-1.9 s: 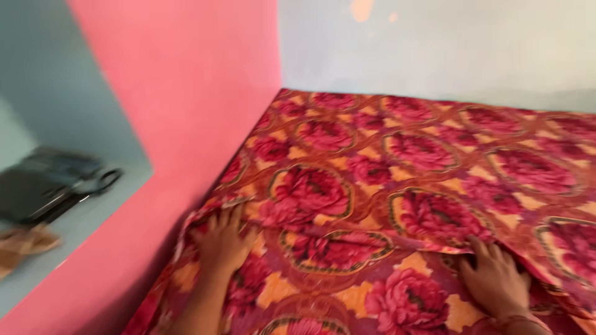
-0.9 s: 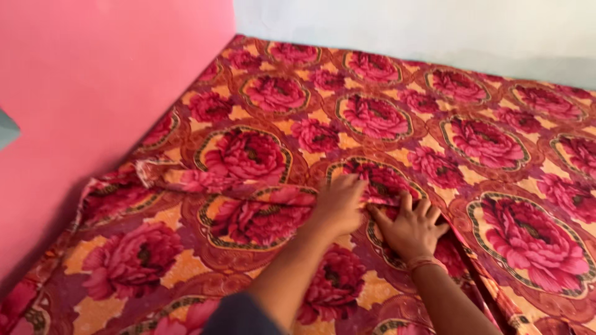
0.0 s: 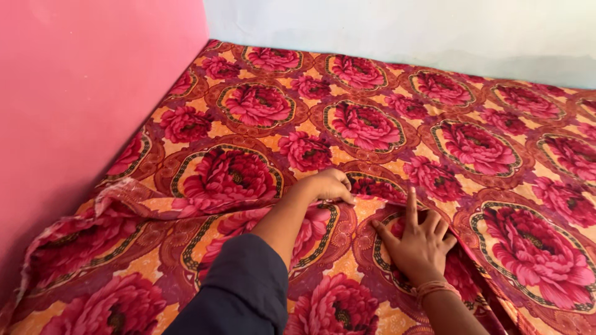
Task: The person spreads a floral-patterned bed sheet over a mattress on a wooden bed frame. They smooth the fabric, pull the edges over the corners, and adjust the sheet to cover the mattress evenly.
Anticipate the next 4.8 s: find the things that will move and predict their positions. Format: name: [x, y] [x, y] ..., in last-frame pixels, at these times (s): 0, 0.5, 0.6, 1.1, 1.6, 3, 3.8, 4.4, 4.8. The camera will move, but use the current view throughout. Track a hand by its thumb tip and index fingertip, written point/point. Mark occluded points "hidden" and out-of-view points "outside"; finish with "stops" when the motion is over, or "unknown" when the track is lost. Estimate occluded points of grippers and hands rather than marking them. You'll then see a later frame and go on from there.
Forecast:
red floral bed sheet: [317, 261] [311, 255] [309, 254] [299, 250] [274, 247] [252, 248] [275, 243] [289, 261] [405, 313]
left hand: [353, 203]/[348, 193] [336, 201]/[328, 198] [336, 184]/[327, 186] [318, 186]/[319, 176] [301, 192]/[309, 183] [203, 187]/[201, 166] [258, 201]/[250, 173] [387, 239]/[385, 211] [396, 247]/[393, 217]
right hand: [375, 224]/[415, 188] [381, 224]/[409, 189] [382, 224]/[410, 188] [379, 221]/[395, 189] [298, 208]/[309, 182] [296, 218]/[298, 189] [309, 223]/[312, 195] [434, 262]/[432, 242] [497, 295]/[499, 295]

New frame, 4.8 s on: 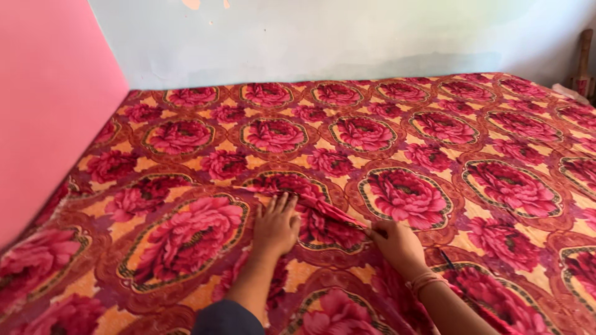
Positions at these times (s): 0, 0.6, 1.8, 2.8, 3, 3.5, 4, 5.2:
red floral bed sheet: [312, 265] [327, 259] [322, 283] [358, 317] [356, 303] [482, 334] [479, 243] [496, 259]
left hand: [298, 217]/[293, 195] [302, 224]/[299, 200] [427, 254]/[427, 226] [473, 265]/[470, 255] [441, 245]/[432, 241] [509, 253]/[487, 246] [462, 119]/[448, 114] [569, 268]/[535, 230]
right hand: [370, 231]/[375, 232] [372, 209]/[382, 202] [469, 287]/[471, 267] outside outside outside outside outside

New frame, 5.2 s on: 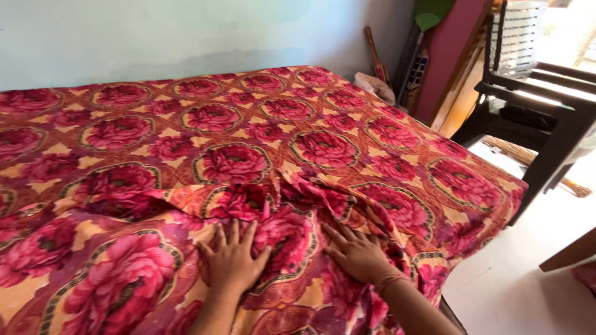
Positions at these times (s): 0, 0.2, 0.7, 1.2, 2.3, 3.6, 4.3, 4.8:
red floral bed sheet: [205, 256] [201, 262] [218, 280] [260, 282] [272, 278] [316, 236] [343, 221] [335, 201]
left hand: [268, 248]/[251, 219] [272, 247]/[254, 219] [339, 229]/[327, 209] [348, 239]/[329, 210] [347, 230]/[337, 211] [411, 183]/[386, 169] [398, 183]/[372, 171] [389, 187]/[369, 185]
right hand: [326, 250]/[325, 222] [330, 247]/[329, 219] [334, 256]/[328, 231] [386, 272]/[385, 223] [397, 191]/[399, 172] [513, 144]/[511, 149] [412, 166]/[412, 142] [407, 165]/[405, 148]

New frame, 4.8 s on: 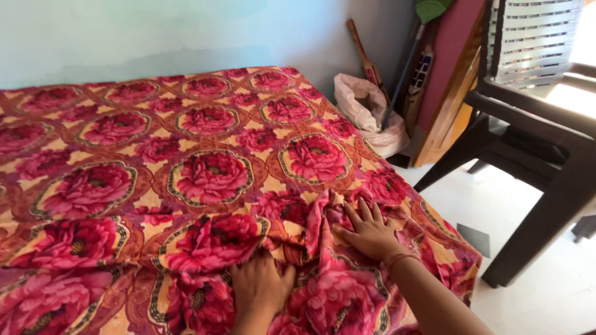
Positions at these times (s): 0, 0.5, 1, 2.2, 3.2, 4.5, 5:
red floral bed sheet: [214, 274] [222, 271] [243, 305] [260, 273] [317, 263] [215, 314] [225, 326]
left hand: [290, 263]/[269, 254] [291, 263]/[275, 259] [292, 251]/[287, 244] [378, 208]/[352, 176] [532, 235]/[526, 230] [359, 250]/[339, 215] [313, 225]/[310, 226]
right hand: [335, 229]/[346, 202] [400, 209]/[414, 204] [442, 211]/[441, 221] [449, 197]/[450, 186] [465, 296]/[450, 273] [503, 213]/[491, 221] [527, 203]/[513, 213]

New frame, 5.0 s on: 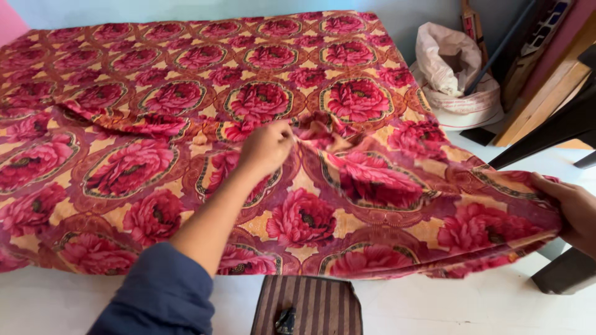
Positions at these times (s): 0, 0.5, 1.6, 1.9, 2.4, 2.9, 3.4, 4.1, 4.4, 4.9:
red floral bed sheet: [210, 191] [275, 184] [259, 158] [251, 159] [249, 151] [268, 120] [317, 122] [321, 136] [320, 134] [324, 147]
left hand: [290, 140]/[289, 141] [307, 89]/[303, 92] [331, 142]/[324, 128] [317, 115]/[313, 111] [324, 107]/[323, 106] [337, 46]/[339, 44] [324, 47]/[316, 50] [331, 92]/[325, 79] stops
right hand: [537, 176]/[523, 187] [524, 144]/[514, 143] [365, 147]/[370, 129] [368, 144]/[368, 130] [365, 111]/[368, 113] [366, 80]/[368, 86] [461, 97]/[467, 94] [451, 111]/[449, 109] [450, 90]/[444, 98] [452, 83]/[456, 79]

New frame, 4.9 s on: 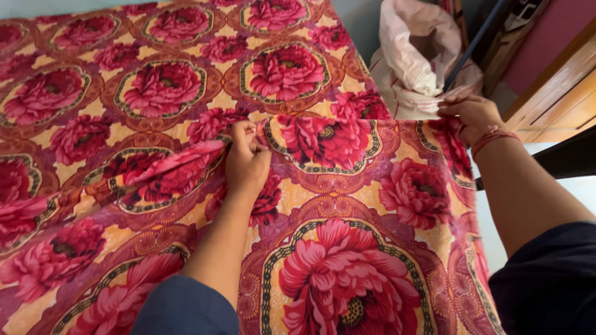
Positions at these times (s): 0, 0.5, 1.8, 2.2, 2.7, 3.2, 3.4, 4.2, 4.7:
red floral bed sheet: [261, 228] [258, 236] [216, 219] [212, 208] [171, 200] [167, 184] [178, 176] [111, 224] [98, 224]
left hand: [263, 148]/[253, 128] [271, 152]/[259, 131] [279, 146]/[266, 125] [279, 151]/[280, 131] [274, 147]/[279, 131] [175, 141]/[169, 139] [175, 122]/[175, 121] [116, 201]/[115, 175] [135, 199]/[138, 175]
right hand: [443, 106]/[449, 98] [397, 131]/[393, 141] [445, 84]/[442, 94] [435, 129]/[455, 103] [284, 146]/[292, 127] [281, 146]/[295, 124] [282, 149]/[295, 125] [278, 158]/[288, 134] [148, 191]/[158, 159]

